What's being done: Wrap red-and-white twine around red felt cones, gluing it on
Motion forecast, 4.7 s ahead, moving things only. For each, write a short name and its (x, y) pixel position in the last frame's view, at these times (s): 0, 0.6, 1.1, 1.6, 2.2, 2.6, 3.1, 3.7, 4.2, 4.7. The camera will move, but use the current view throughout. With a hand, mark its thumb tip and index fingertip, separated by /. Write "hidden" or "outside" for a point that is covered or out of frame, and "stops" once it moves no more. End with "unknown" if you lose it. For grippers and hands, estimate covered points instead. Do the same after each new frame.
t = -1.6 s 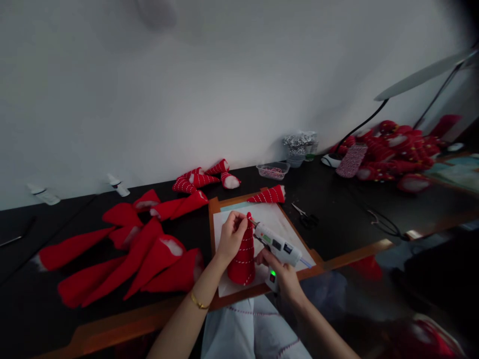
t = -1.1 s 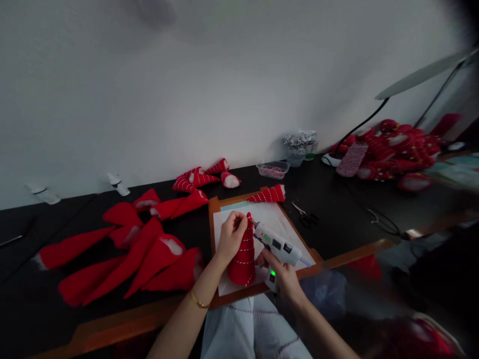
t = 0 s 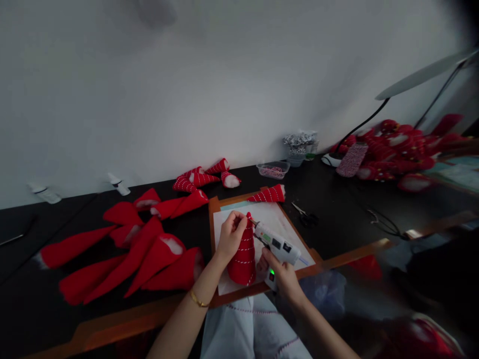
twine-wrapped red felt cone: (242, 255) (241, 259) (242, 259) (236, 181) (262, 179) stops
white hot glue gun: (278, 246) (278, 239) (299, 235) (320, 244) (313, 223) (294, 240) (291, 245) (290, 255) (286, 255) (283, 253)
plain red felt cone: (182, 271) (182, 271) (182, 271) (182, 271) (198, 256) (257, 240) (258, 234) (255, 236) (250, 240) (250, 241)
left hand: (247, 218)/(246, 222) (250, 220)/(240, 219) (254, 224)/(242, 220) (225, 184)/(224, 180) (191, 264)/(195, 247) (248, 234)/(249, 224) (259, 218)/(259, 212) (256, 221)/(254, 215) stops
right hand: (264, 248)/(265, 267) (268, 243)/(270, 257) (286, 235)/(285, 247) (303, 243)/(302, 251) (303, 230)/(304, 228) (282, 246)/(280, 250) (275, 247)/(273, 250) (272, 254)/(269, 260) (267, 253)/(267, 259) (265, 251)/(265, 258)

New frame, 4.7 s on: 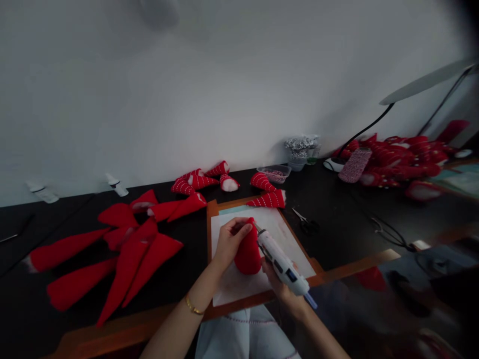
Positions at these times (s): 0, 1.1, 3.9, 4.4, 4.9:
white hot glue gun: (282, 263) (281, 262) (298, 239) stops
red-and-white twine: (245, 320) (245, 320) (243, 296) (228, 339) (250, 291)
right hand: (263, 261)/(263, 269) (263, 261)/(264, 270) (368, 238)/(371, 258) (254, 335)/(250, 358) (269, 293)/(266, 302)

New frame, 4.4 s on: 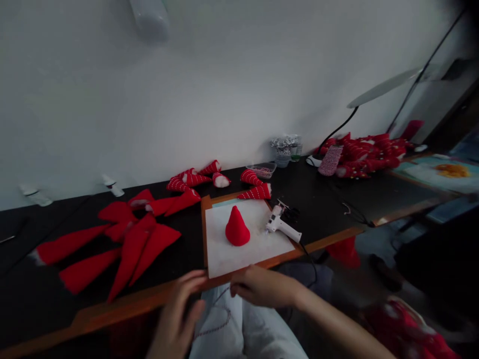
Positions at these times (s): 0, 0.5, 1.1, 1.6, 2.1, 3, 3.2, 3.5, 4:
white hot glue gun: (280, 221) (280, 221) (280, 221) (280, 221) (280, 221) (280, 221) (280, 221) (280, 221) (277, 232)
red-and-white twine: (223, 307) (240, 269) (243, 269) (243, 246) (215, 260) stops
right hand: (241, 289)/(238, 303) (253, 258)/(250, 267) (245, 269)/(247, 273) (245, 246)/(244, 250) (240, 216)/(241, 207) (235, 221)/(233, 212) (235, 222)/(234, 211) (286, 232)/(286, 218) (268, 235)/(267, 236)

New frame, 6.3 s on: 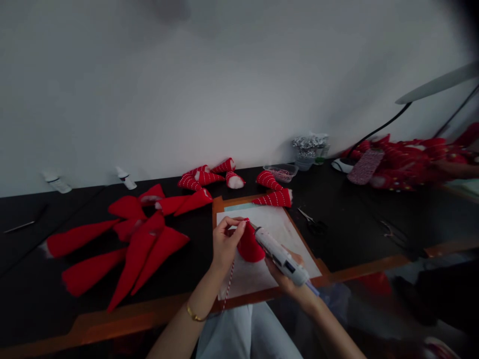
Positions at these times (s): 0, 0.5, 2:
white hot glue gun: (281, 256) (285, 259) (302, 254)
plain red felt cone: (249, 243) (250, 243) outside
red-and-white twine: (229, 281) (229, 281) (267, 269)
left hand: (245, 223)/(240, 229) (245, 223)/(240, 229) outside/(272, 343)
right hand: (268, 259)/(270, 266) (267, 262)/(269, 267) (274, 318)/(254, 292)

